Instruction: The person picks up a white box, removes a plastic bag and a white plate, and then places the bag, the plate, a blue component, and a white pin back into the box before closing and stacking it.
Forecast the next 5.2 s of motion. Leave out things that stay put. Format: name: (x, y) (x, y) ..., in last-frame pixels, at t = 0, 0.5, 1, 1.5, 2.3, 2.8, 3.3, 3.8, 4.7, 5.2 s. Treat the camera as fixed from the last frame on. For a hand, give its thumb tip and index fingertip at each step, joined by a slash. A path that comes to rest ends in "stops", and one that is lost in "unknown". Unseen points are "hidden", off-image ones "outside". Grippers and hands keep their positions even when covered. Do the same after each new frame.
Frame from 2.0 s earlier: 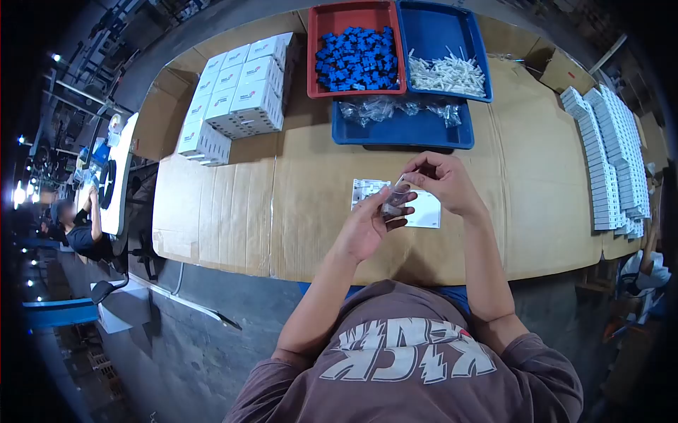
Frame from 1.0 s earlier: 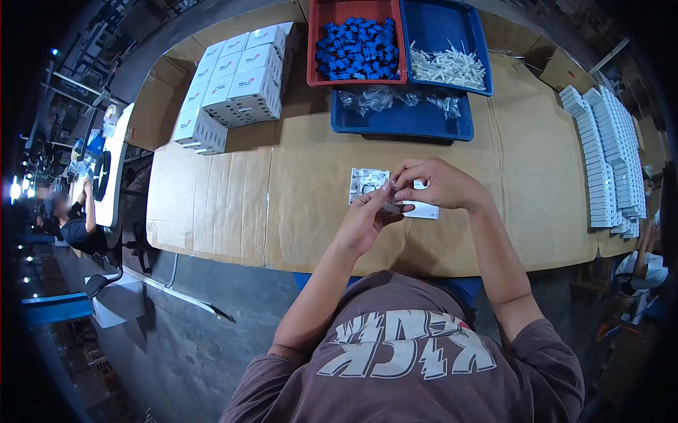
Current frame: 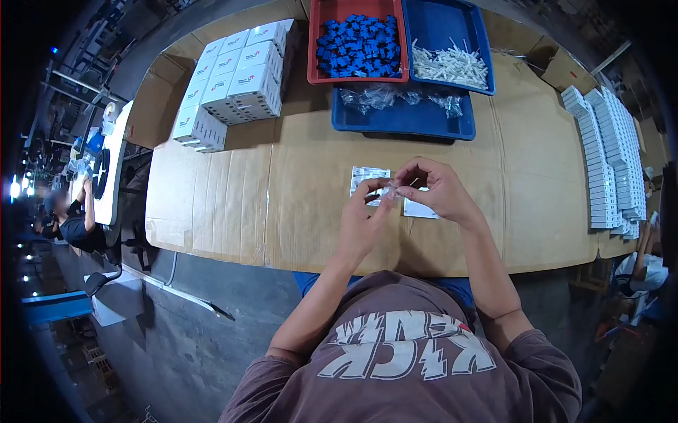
small clear plastic bag: (389, 194) (388, 197) (390, 196) (395, 198) (396, 204) (391, 208) (392, 196) (396, 195) (391, 196) (382, 199)
left hand: (388, 192)/(389, 185) (375, 187)/(376, 184) (376, 190)/(377, 188) (386, 194)/(387, 192) (390, 195)/(389, 191) (382, 197)/(385, 197) (378, 200)/(386, 195) (387, 201)/(387, 196) (381, 202)/(382, 192) (376, 207)/(375, 193)
right hand: (401, 192)/(399, 179) (398, 191)/(395, 186) (401, 187)/(398, 184) (405, 188)/(402, 185) (399, 190)/(397, 189) (401, 193)/(394, 191) (410, 194)/(403, 192) (398, 205)/(398, 182) stops

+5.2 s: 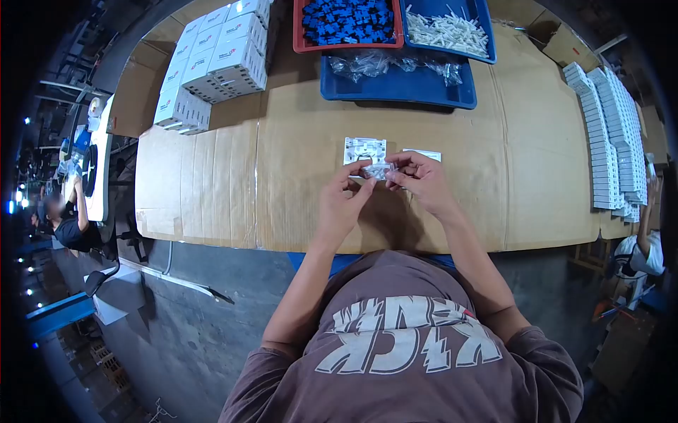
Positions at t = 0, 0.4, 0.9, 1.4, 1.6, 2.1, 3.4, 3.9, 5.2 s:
small clear plastic bag: (378, 171) (370, 174) (367, 161) (365, 168) stops
small blue connector: hidden hidden hidden hidden hidden hidden outside outside (347, 144)
left hand: (372, 180)/(370, 165) (362, 183)/(360, 172) (353, 163)/(353, 156) (353, 183)/(354, 165) (350, 186)/(352, 164) (359, 192)/(359, 161) (363, 184)/(343, 137) stops
right hand: (392, 174)/(386, 159) (390, 178)/(384, 166) (379, 166)/(379, 158) (378, 168)/(382, 166) (378, 169)/(379, 167) (385, 171)/(383, 163) outside outside (354, 156)/(357, 141)

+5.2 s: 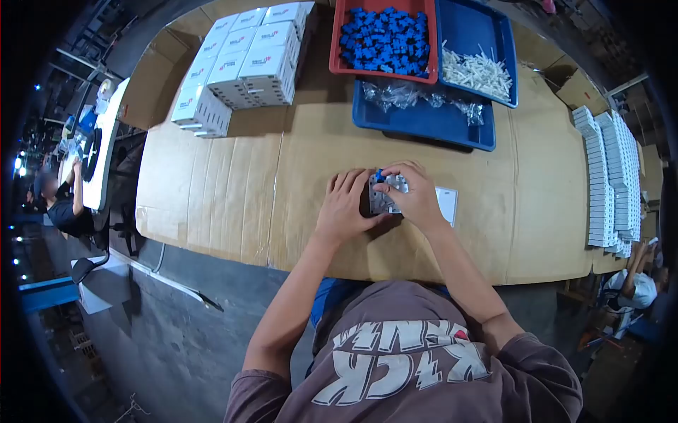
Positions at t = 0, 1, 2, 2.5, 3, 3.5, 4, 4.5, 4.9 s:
small clear plastic bag: (386, 204) (386, 204) (386, 204) (387, 197) (387, 206) (398, 215) (400, 217) (395, 221) (396, 226)
white plastic box base: (388, 195) (388, 195) (388, 195) (386, 188) (390, 210) (399, 226) (402, 227) stops
white square box lid: (441, 206) (441, 206) (439, 205) (451, 193) (449, 187) (443, 194) (417, 201) (400, 210) (398, 213)
small blue connector: (379, 177) (372, 179) (375, 177) (374, 172) (398, 202) (417, 239) stops
left hand: (386, 215)/(371, 170) (380, 215)/(366, 164) (391, 213)/(356, 178) (397, 214)/(369, 178) (379, 216)/(355, 183) (371, 200)/(413, 206) (374, 202)/(415, 208) stops
right hand: (382, 188)/(387, 174) (383, 190)/(379, 176) (447, 215)/(447, 186) (468, 201)/(466, 199) (442, 203)/(462, 175) (466, 189)/(432, 173) (436, 202)/(406, 188) (408, 218)/(390, 201) (403, 221)/(389, 208)

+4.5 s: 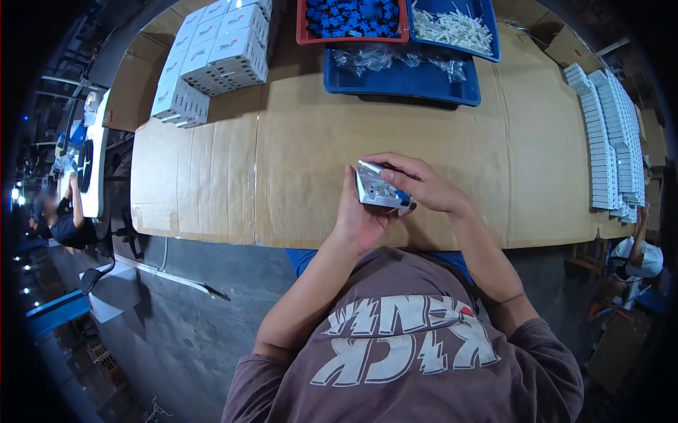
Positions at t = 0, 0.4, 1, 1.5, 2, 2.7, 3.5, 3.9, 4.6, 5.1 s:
white plastic box base: (382, 189) (384, 193) (389, 190) (387, 192) (371, 200) (381, 203) (402, 189) (380, 170) (403, 183) (400, 194)
white square box lid: (379, 170) (378, 175) (382, 169) (382, 172) (380, 192) (392, 199) (408, 192) (389, 176) (409, 191) (405, 202)
left hand: (349, 167)/(388, 164) (353, 170)/(392, 168) (359, 167)/(395, 168) (360, 168)/(395, 172) (343, 172)/(378, 167) (357, 171)/(394, 162) (403, 202)/(398, 175) (370, 176)/(366, 155) (396, 204)/(385, 163) (397, 214)/(390, 180)
right hand: (383, 175)/(366, 161) (380, 180)/(366, 169) (386, 168)/(373, 171) (380, 174)/(368, 173) (383, 208)/(364, 174) (395, 216)/(377, 182) (422, 189)/(415, 167) (406, 195)/(406, 164) (419, 207)/(422, 171) (413, 215)/(418, 182)

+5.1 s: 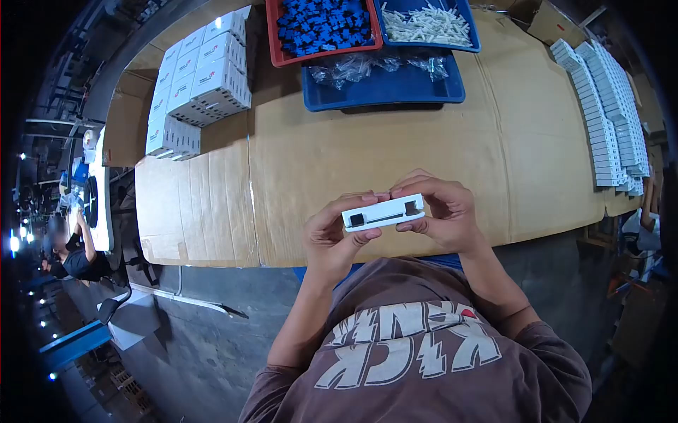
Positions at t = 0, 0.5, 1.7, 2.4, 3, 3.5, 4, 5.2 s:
white plastic box base: (383, 210) (385, 194) (382, 197) (412, 192) (542, 178) (580, 149) (610, 87) (591, 57)
white square box lid: (385, 221) (383, 206) (384, 203) (418, 197) (539, 177) (578, 146) (610, 85) (590, 56)
left hand: (380, 232)/(369, 200) (378, 218)/(357, 183) (338, 223)/(355, 178) (412, 224)/(391, 176) (456, 231)/(457, 195) (510, 152)/(515, 122) (513, 153)/(513, 124) (513, 153)/(507, 125)
right hand: (397, 231)/(396, 199) (400, 208)/(398, 170) (404, 204)/(400, 178) (400, 232)/(431, 149) (555, 164)/(540, 148) (583, 148)/(589, 142) (602, 77)/(618, 91) (583, 52)/(596, 61)

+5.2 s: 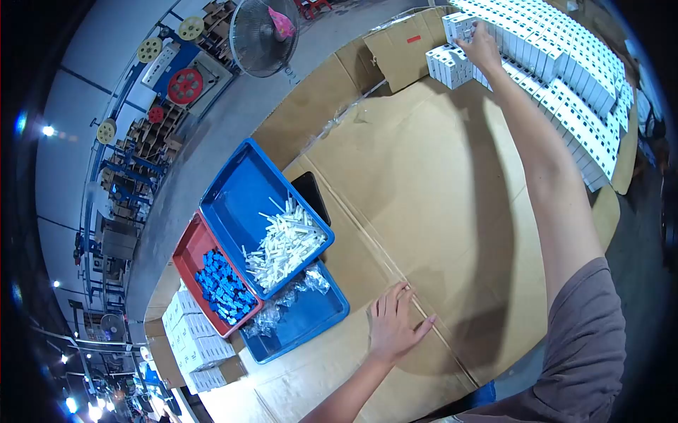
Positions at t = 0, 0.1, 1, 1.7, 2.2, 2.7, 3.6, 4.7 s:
closed white box with logo: hidden hidden hidden hidden (190, 276) (192, 275) (139, 373) outside
left hand: (434, 317)/(412, 291) (435, 319)/(413, 292) (430, 339)/(416, 322) outside/(246, 418) (258, 420)/(248, 413) (259, 419)/(248, 412) (260, 421)/(241, 413) outside
right hand: (456, 38)/(476, 25) (460, 39)/(475, 24) (473, 387)/(471, 379) (151, 331)/(167, 324) (179, 277)/(189, 270) (190, 281)/(195, 269) (143, 374)/(137, 368) outside

